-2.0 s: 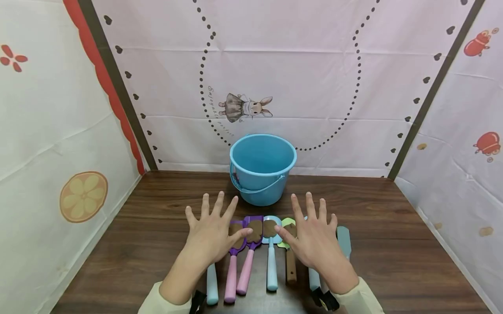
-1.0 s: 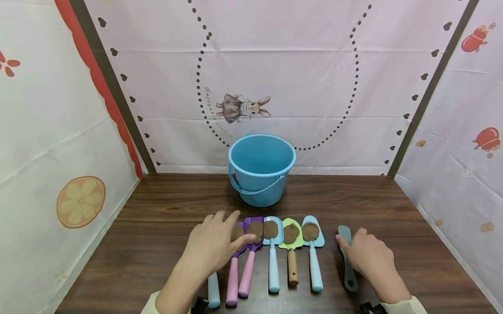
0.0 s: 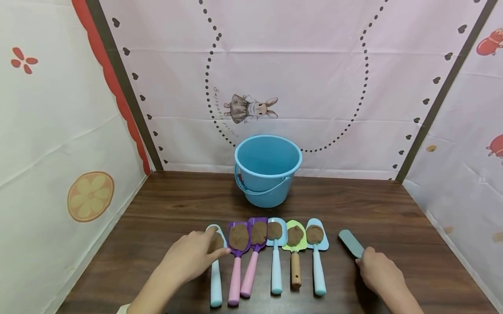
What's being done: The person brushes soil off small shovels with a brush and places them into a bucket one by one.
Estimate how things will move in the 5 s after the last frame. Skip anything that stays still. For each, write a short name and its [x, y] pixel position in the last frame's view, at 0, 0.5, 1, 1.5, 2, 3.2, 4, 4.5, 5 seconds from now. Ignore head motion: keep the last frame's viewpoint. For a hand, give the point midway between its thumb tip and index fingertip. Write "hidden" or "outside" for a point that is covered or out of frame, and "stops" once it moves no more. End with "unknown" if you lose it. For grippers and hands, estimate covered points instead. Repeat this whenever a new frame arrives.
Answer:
grey-green brush: [358, 252] [355, 247] [354, 246] [355, 246] [356, 235] [283, 211] [278, 203] [286, 194] [275, 205]
light blue pointed shovel: [215, 265] [215, 265] [215, 256] [212, 249] [219, 231] [274, 199] [260, 199] [254, 196] [254, 201]
left hand: [215, 238] [201, 263] [202, 271] [193, 261] [197, 242] [249, 209] [246, 207] stops
right hand: [351, 260] [349, 256] [345, 256] [346, 255] [344, 240] [274, 219] [271, 210] [279, 206] [269, 213]

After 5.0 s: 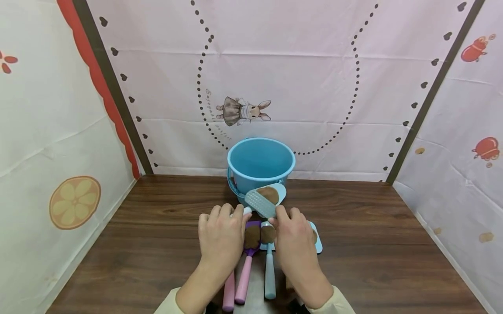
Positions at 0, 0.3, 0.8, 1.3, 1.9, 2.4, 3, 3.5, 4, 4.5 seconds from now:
grey-green brush: [270, 212] [281, 205] [265, 218] [283, 206] [274, 214] [303, 199] [288, 204] [312, 195] [309, 197] [300, 200]
light blue pointed shovel: [249, 209] [253, 211] [264, 200] [254, 215] [254, 215] [256, 215] [256, 214] [257, 212] [250, 207] [247, 206]
right hand: [263, 218] [274, 213] [261, 223] [279, 211] [272, 219] [293, 207] [282, 212] [305, 203] [301, 204] [294, 207]

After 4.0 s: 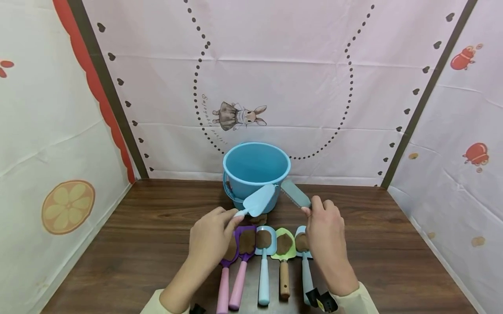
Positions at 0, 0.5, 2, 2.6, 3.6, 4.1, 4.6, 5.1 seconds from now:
grey-green brush: [303, 201] [294, 203] [298, 200] [295, 202] [289, 205] [303, 200] [271, 217] [308, 198]
light blue pointed shovel: [245, 211] [243, 210] [259, 223] stops
left hand: [232, 215] [233, 213] [246, 227] stops
right hand: [296, 208] [289, 211] [290, 209] [287, 211] [284, 215] [295, 210] [267, 224] [301, 208]

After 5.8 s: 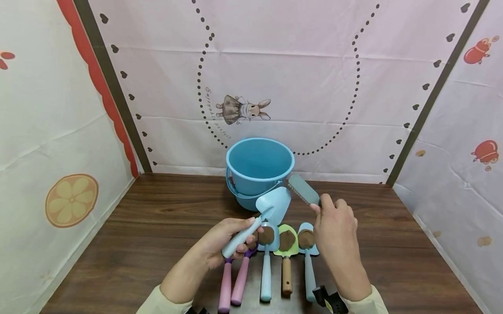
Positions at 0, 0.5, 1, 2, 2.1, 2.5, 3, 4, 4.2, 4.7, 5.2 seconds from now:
grey-green brush: [311, 196] [308, 195] [306, 196] [300, 197] [300, 197] [300, 197] [297, 199] [293, 200] stops
light blue pointed shovel: [260, 221] [248, 199] [242, 163] hidden hidden hidden hidden [236, 166] stops
purple shovel with pink handle: [228, 269] [228, 269] [228, 269] [228, 269] [228, 269] [228, 269] [228, 269] [228, 269] [228, 269] [221, 257] [216, 256]
left hand: [248, 224] [235, 201] [226, 171] [239, 164] [240, 164] [241, 164] [242, 168] [216, 245] [216, 257] [215, 274] [203, 273]
right hand: [305, 206] [301, 205] [300, 207] [294, 206] [294, 206] [293, 206] [290, 209] [288, 208] stops

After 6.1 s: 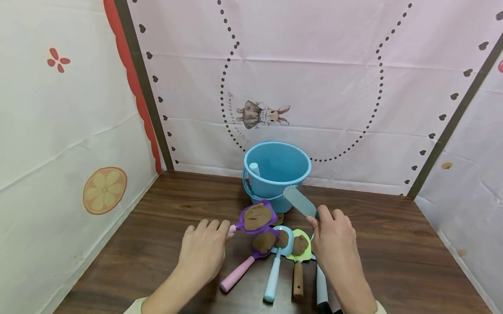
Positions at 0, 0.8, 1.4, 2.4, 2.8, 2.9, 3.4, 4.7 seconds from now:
grey-green brush: [307, 208] [286, 218] [290, 214] [301, 210] [287, 217] [289, 216] [322, 200] [306, 208]
purple shovel with pink handle: [238, 227] [268, 213] [268, 208] [268, 209] [267, 213] stops
left hand: [218, 232] [248, 212] [252, 211] [252, 213] stops
right hand: [301, 216] [282, 226] [284, 222] [294, 219] [282, 226] [283, 225] [313, 212] [301, 214]

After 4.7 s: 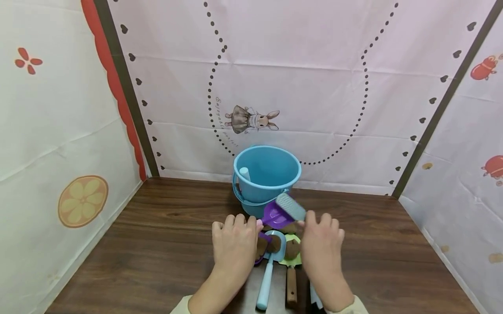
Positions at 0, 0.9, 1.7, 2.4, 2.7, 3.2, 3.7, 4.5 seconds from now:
grey-green brush: [299, 213] [306, 213] [325, 207] [326, 205] [332, 200] [323, 203] [282, 225] [283, 224]
purple shovel with pink handle: [263, 222] [266, 226] [268, 222] [265, 218] [268, 218] [273, 224] [275, 226] [278, 227]
left hand: [246, 224] [250, 228] [251, 225] [249, 222] [259, 226] [261, 228] [264, 230] [267, 231]
right hand: [294, 219] [300, 223] [319, 219] [320, 218] [324, 213] [316, 215] [280, 233] [284, 231]

